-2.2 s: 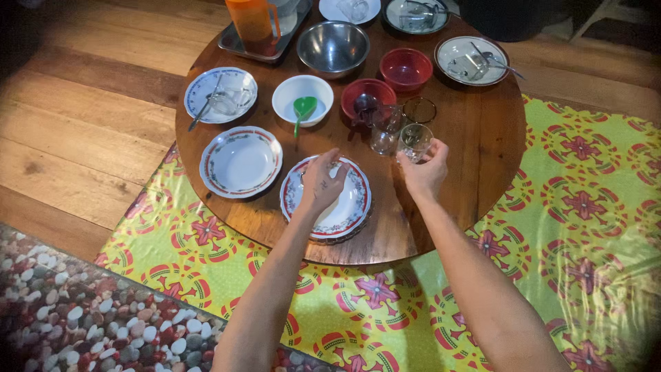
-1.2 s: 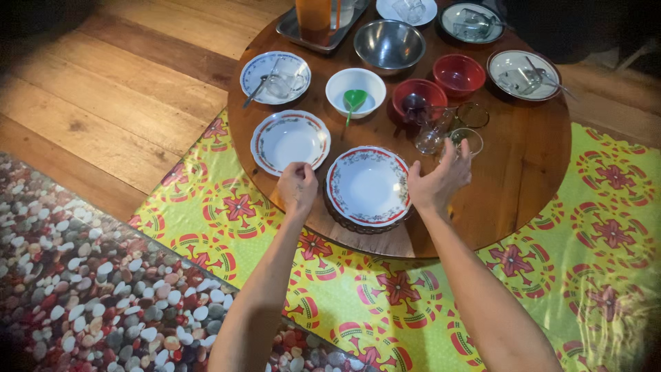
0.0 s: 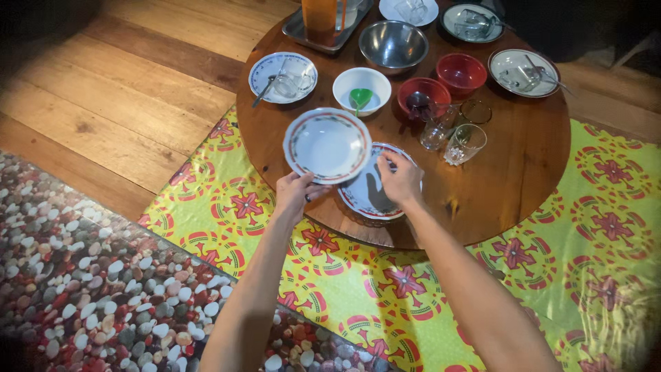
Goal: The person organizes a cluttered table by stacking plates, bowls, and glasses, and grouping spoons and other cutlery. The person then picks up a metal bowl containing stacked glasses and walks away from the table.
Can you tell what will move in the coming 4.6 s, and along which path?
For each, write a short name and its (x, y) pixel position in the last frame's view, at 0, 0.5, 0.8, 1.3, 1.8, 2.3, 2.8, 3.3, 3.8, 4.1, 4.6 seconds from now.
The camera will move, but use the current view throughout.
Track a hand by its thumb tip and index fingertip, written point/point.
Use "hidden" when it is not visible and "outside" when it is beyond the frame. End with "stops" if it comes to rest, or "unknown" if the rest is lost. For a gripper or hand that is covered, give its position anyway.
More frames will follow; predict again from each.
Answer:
white bowl with red floral rim: (327, 145) (379, 167) (385, 176) (389, 178) (399, 174) stops
metal spoon: (265, 89) (265, 89) (265, 89) (265, 89) (265, 89) (265, 89) (265, 89) (265, 89) (265, 89) (265, 89) (279, 88)
clear glass mug: (292, 83) (292, 83) (292, 83) (292, 83) (292, 83) (292, 83) (292, 83) (292, 83) (292, 83) (292, 83) (302, 73)
left hand: (309, 173)/(315, 173) (350, 184)/(355, 185) (356, 186)/(358, 184) (358, 187)/(359, 184) (347, 186)/(340, 185) (284, 162)/(277, 157) (235, 133)/(231, 130) (244, 109)/(244, 108) (268, 100)/(270, 100) (279, 119)/(274, 124) (287, 120)/(284, 132)
right hand: (379, 158)/(383, 152) (417, 174)/(417, 172) (421, 187)/(423, 185) (424, 191)/(428, 189) (425, 186)/(445, 174) (356, 168)/(367, 153) (309, 126)/(322, 108) (314, 113)/(328, 98) (311, 97)/(326, 92) (304, 96)/(327, 97) (291, 87)/(322, 97)

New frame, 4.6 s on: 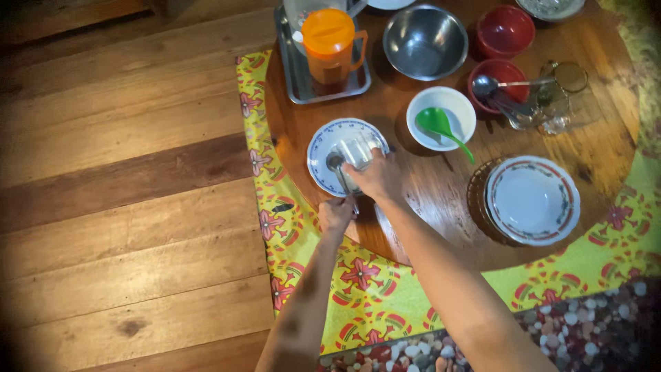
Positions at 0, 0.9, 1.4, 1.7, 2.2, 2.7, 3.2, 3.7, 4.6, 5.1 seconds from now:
white bowl with blue patterned rim: (347, 157) (347, 157) (347, 157) (347, 157) (347, 157) (347, 157) (347, 157) (347, 157) (347, 157) (342, 142)
metal spoon: (342, 181) (365, 171) (427, 147) (467, 131) (505, 94) (482, 82) (480, 79) (493, 81) stops
clear glass mug: (358, 153) (418, 157) (522, 145) (598, 124) (636, 82) (578, 82) (550, 76) (552, 75) (586, 64) (586, 64)
left hand: (351, 194)/(352, 204) (358, 201)/(362, 197) (413, 183)/(412, 183) (453, 167)/(452, 166) (492, 117)/(484, 126) (477, 95)/(471, 102) (490, 95)/(477, 88) (497, 99)/(489, 97) (397, 156)/(391, 152) (340, 176)/(346, 190)
right hand: (345, 168)/(373, 152) (402, 171)/(417, 172) (495, 158)/(519, 157) (567, 135)/(592, 127) (603, 94)/(625, 87) (558, 96)/(579, 86) (536, 96)/(558, 76) (547, 95)/(552, 79) (496, 128)/(501, 108) (380, 164)/(385, 169)

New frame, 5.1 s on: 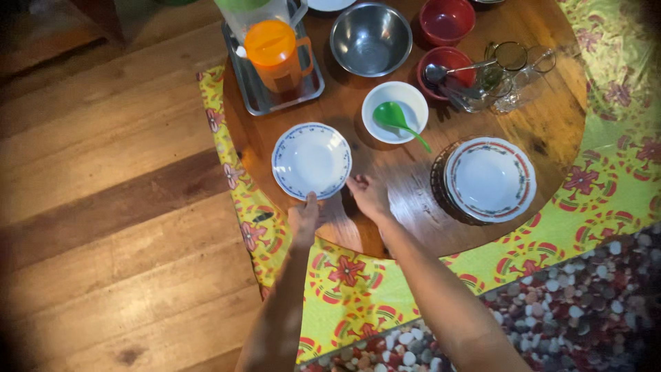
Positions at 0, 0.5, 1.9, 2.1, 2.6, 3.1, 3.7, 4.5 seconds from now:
white bowl with blue patterned rim: (311, 161) (320, 166) (485, 186) (486, 187) (485, 190) (491, 188) (510, 187) (510, 187)
left hand: (311, 194)/(318, 207) (313, 200)/(311, 193) (450, 210)/(448, 206) (453, 211)/(449, 208) (458, 215)/(447, 221) (461, 214)/(447, 222) (567, 177)/(541, 179) outside/(655, 64)
right hand: (348, 181)/(355, 186) (346, 190)/(349, 187) (520, 212)/(519, 199) (520, 211)/(521, 201) (517, 213)/(520, 201) (524, 212)/(527, 197) (621, 177)/(618, 162) outside

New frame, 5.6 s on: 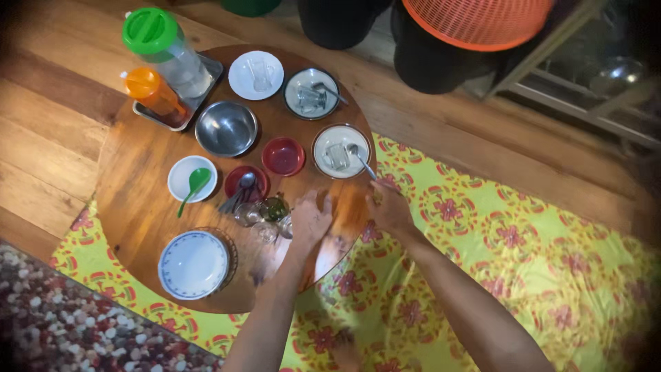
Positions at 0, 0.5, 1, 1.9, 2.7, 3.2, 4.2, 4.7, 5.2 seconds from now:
small clear drinking glass: (336, 157) (336, 157) (336, 157) (319, 151) (285, 201) (283, 204) (296, 196) stops
metal spoon: (362, 161) (362, 161) (362, 161) (345, 156) (341, 154) (339, 156) (332, 148) (321, 146) (325, 130)
metal spoon: (329, 92) (329, 92) (329, 92) (329, 92) (329, 92) (329, 92) (329, 92) (329, 92) (313, 78)
left hand: (328, 195)/(320, 189) (339, 180)/(328, 175) (335, 163)/(322, 163) (333, 153)/(312, 156) (295, 196)/(274, 207) (291, 199)/(269, 213) (337, 153)/(342, 155) (327, 149)/(330, 149) (330, 132)/(333, 131)
right hand: (368, 195)/(374, 182) (369, 167)/(370, 156) (355, 163)/(356, 159) (350, 166)/(353, 172) (349, 165)/(353, 171) (348, 167)/(352, 172) (347, 162)/(350, 169) (337, 99)/(340, 104) (326, 88)/(330, 91)

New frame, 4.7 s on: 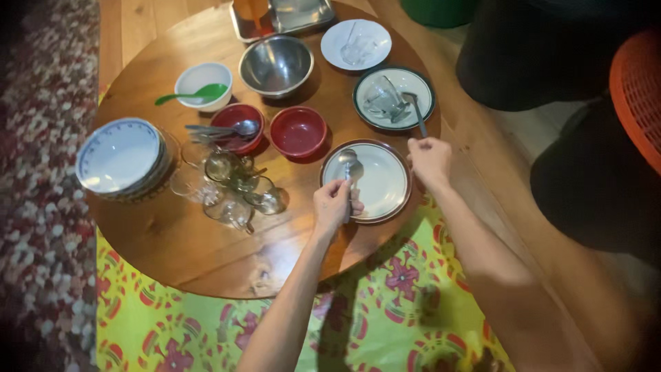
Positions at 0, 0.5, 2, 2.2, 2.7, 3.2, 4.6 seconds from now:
metal spoon: (347, 174) (364, 162) (346, 135) (342, 134) (326, 160) (307, 178) (250, 216)
metal spoon: (417, 112) (411, 104) (366, 129) (359, 131) (337, 166) (316, 179) (258, 218)
smoky gray glass cup: (386, 100) (386, 100) (386, 100) (386, 100) (386, 100) (375, 96) (273, 163)
left hand: (349, 181)/(355, 185) (369, 167)/(375, 170) (372, 139)/(371, 140) (367, 143)/(365, 142) (342, 174)/(342, 174) (323, 191)/(323, 190) (265, 232)/(267, 229)
right hand: (411, 142)/(412, 150) (415, 125)/(417, 133) (402, 157)/(398, 148) (402, 165)/(397, 151) (391, 116)/(408, 99) (367, 109)/(389, 93) (267, 187)/(277, 160)

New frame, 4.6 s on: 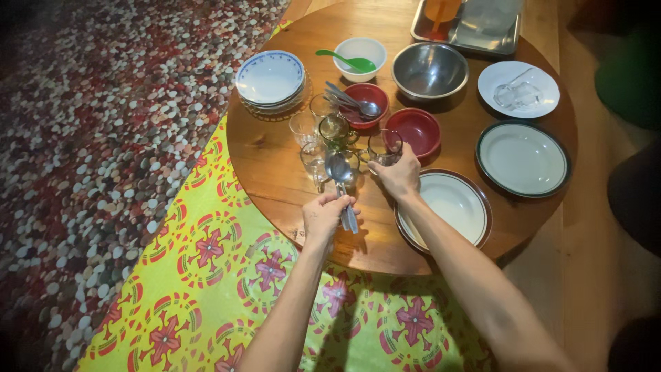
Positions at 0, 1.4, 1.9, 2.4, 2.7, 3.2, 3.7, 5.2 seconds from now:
metal spoon: (339, 179) (362, 103) (362, 101) (350, 96) stops
metal spoon: (344, 184) (365, 107) (366, 105) (351, 101) stops
smoky gray glass cup: (385, 149) (380, 141) (369, 142) stops
tall clear glass: (517, 94) (517, 94) (517, 94) (517, 94) (517, 94) (517, 94) (509, 85) (446, 91)
left hand: (346, 197)/(348, 196) (360, 101)/(352, 98) (359, 103)/(351, 101) (391, 103)/(382, 103) (427, 126)/(421, 122) (468, 137)/(457, 133) (436, 147)/(429, 137) (433, 142)/(416, 137)
right hand: (370, 164)/(392, 148) (376, 154)/(401, 134) (377, 155)/(397, 134) (425, 146)/(444, 125) (458, 139)/(477, 124) (511, 115)/(519, 110) (519, 71)/(528, 89) (458, 109)/(480, 84)

